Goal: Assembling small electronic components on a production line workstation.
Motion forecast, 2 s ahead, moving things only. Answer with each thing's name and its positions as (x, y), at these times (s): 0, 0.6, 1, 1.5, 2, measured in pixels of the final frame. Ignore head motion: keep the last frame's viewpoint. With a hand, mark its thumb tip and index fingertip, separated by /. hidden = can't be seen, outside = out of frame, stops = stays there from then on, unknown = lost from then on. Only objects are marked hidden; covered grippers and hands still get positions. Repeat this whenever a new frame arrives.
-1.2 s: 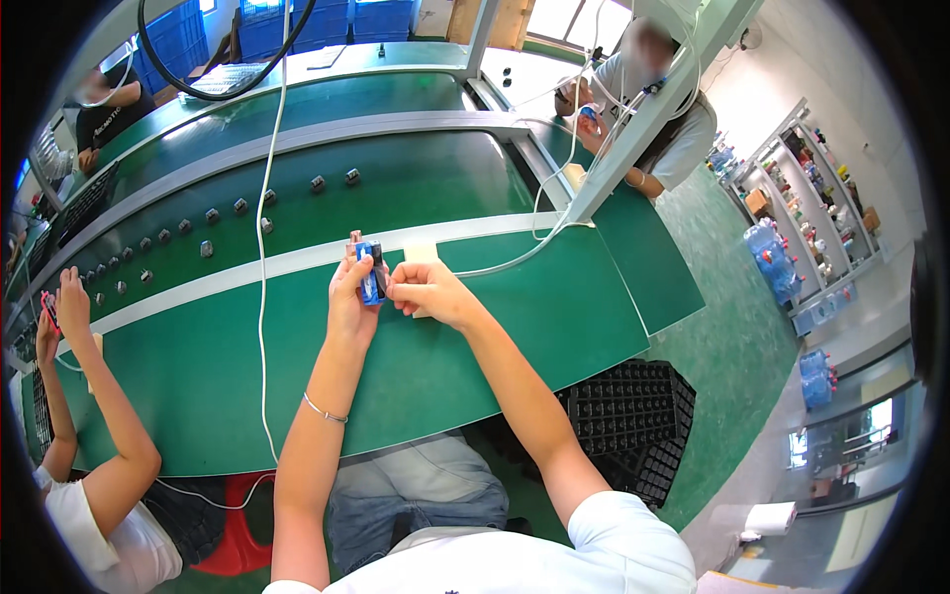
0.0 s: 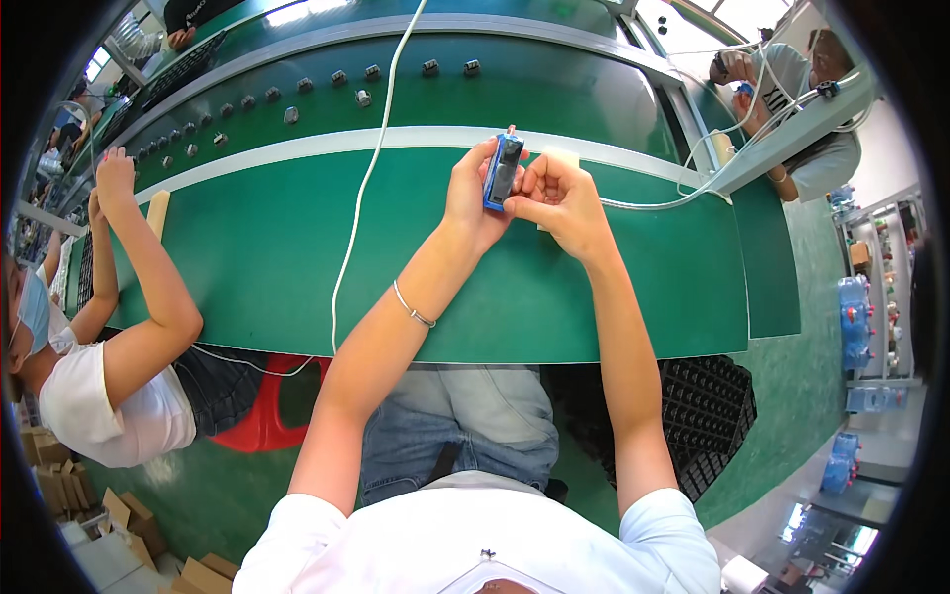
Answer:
left hand: (491, 139)/(522, 153) (500, 135)/(520, 140) (493, 133)/(520, 145) (494, 130)/(511, 135) (489, 128)/(512, 140)

